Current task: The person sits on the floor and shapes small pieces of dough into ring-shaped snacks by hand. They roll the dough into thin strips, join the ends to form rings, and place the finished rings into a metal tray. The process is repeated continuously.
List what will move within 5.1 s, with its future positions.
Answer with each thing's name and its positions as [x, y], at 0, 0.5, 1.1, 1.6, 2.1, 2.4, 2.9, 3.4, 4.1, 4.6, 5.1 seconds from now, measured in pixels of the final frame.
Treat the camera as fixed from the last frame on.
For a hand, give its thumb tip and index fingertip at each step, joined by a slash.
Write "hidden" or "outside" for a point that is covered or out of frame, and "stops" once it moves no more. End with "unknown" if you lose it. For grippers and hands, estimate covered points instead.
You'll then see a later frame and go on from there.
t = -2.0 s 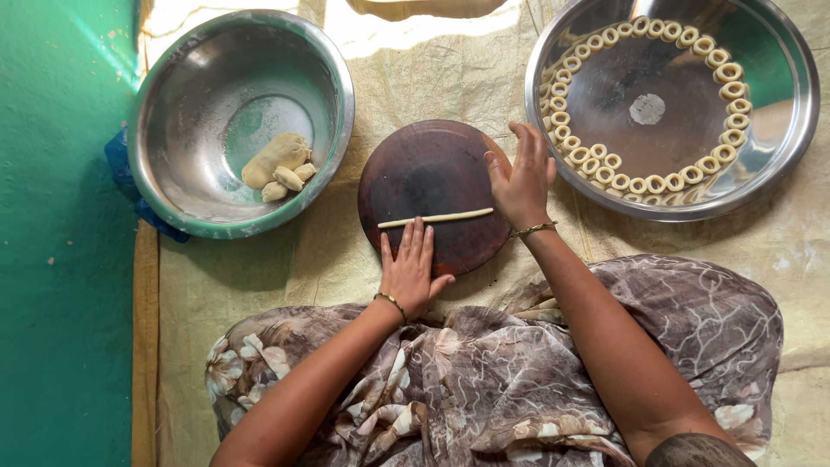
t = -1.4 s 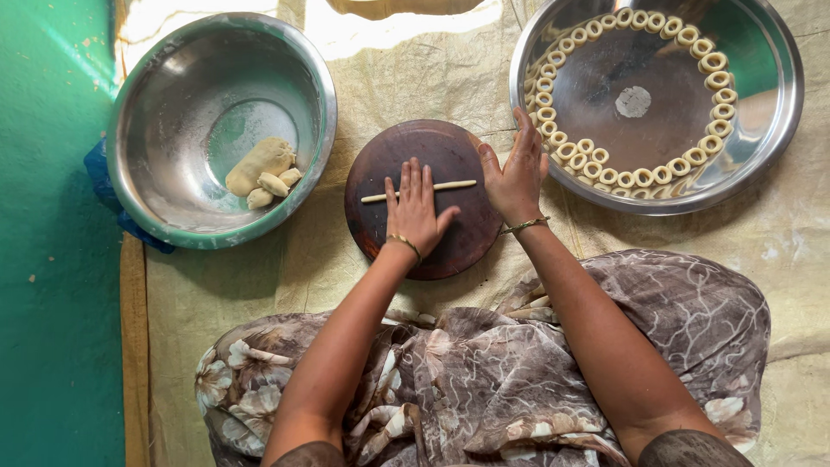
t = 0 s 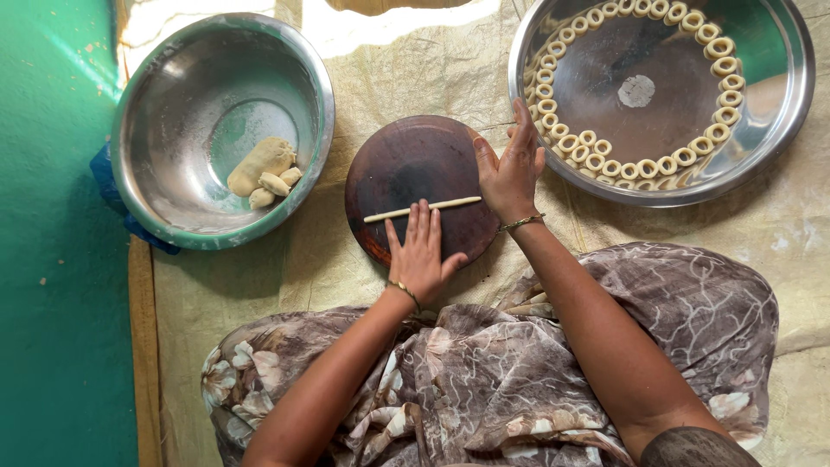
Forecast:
thin dough strip: [423, 208] [417, 188] [424, 216] [418, 193] [425, 219] [420, 205] [426, 223] [422, 211] [427, 225] [418, 204] [426, 226]
left hand: [465, 254]/[433, 208] [478, 197]/[444, 157] [493, 267]/[464, 216] [488, 214]/[455, 170] [505, 272]/[477, 220] [503, 228]/[473, 180] [508, 278]/[483, 224] [493, 242]/[461, 196] [487, 284]/[460, 232] [470, 225]/[437, 182] [474, 282]/[444, 232]

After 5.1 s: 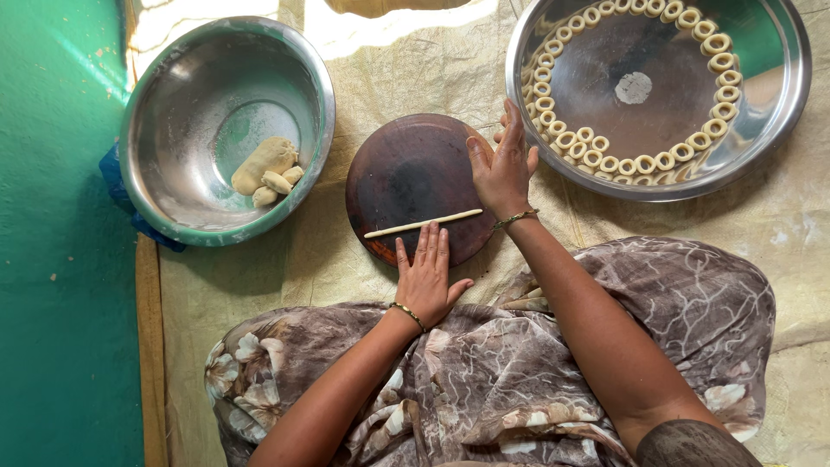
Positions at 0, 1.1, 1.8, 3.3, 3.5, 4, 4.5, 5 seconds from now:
thin dough strip: [423, 223] [425, 222] [417, 199] [425, 220] [422, 214] stops
left hand: [471, 279]/[440, 229] [463, 284]/[430, 235] [450, 227]/[413, 185] [445, 285]/[413, 236] [444, 268]/[413, 220] [445, 259]/[416, 210] [427, 248]/[393, 205] [428, 266]/[396, 220]
right hand: [468, 140]/[508, 102] [469, 146]/[504, 105] [465, 151]/[496, 109] [462, 157]/[491, 113] [462, 158]/[490, 114] stops

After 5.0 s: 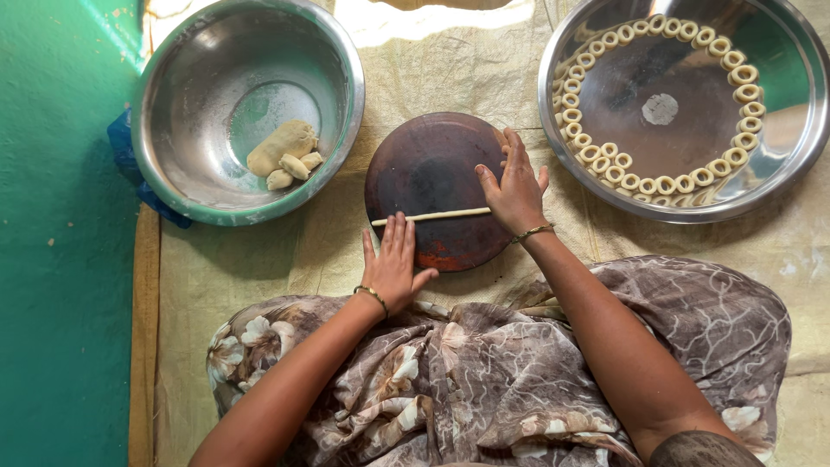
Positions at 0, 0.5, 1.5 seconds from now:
left hand: [436, 270]/[408, 221] [421, 251]/[391, 206] [419, 266]/[394, 217]

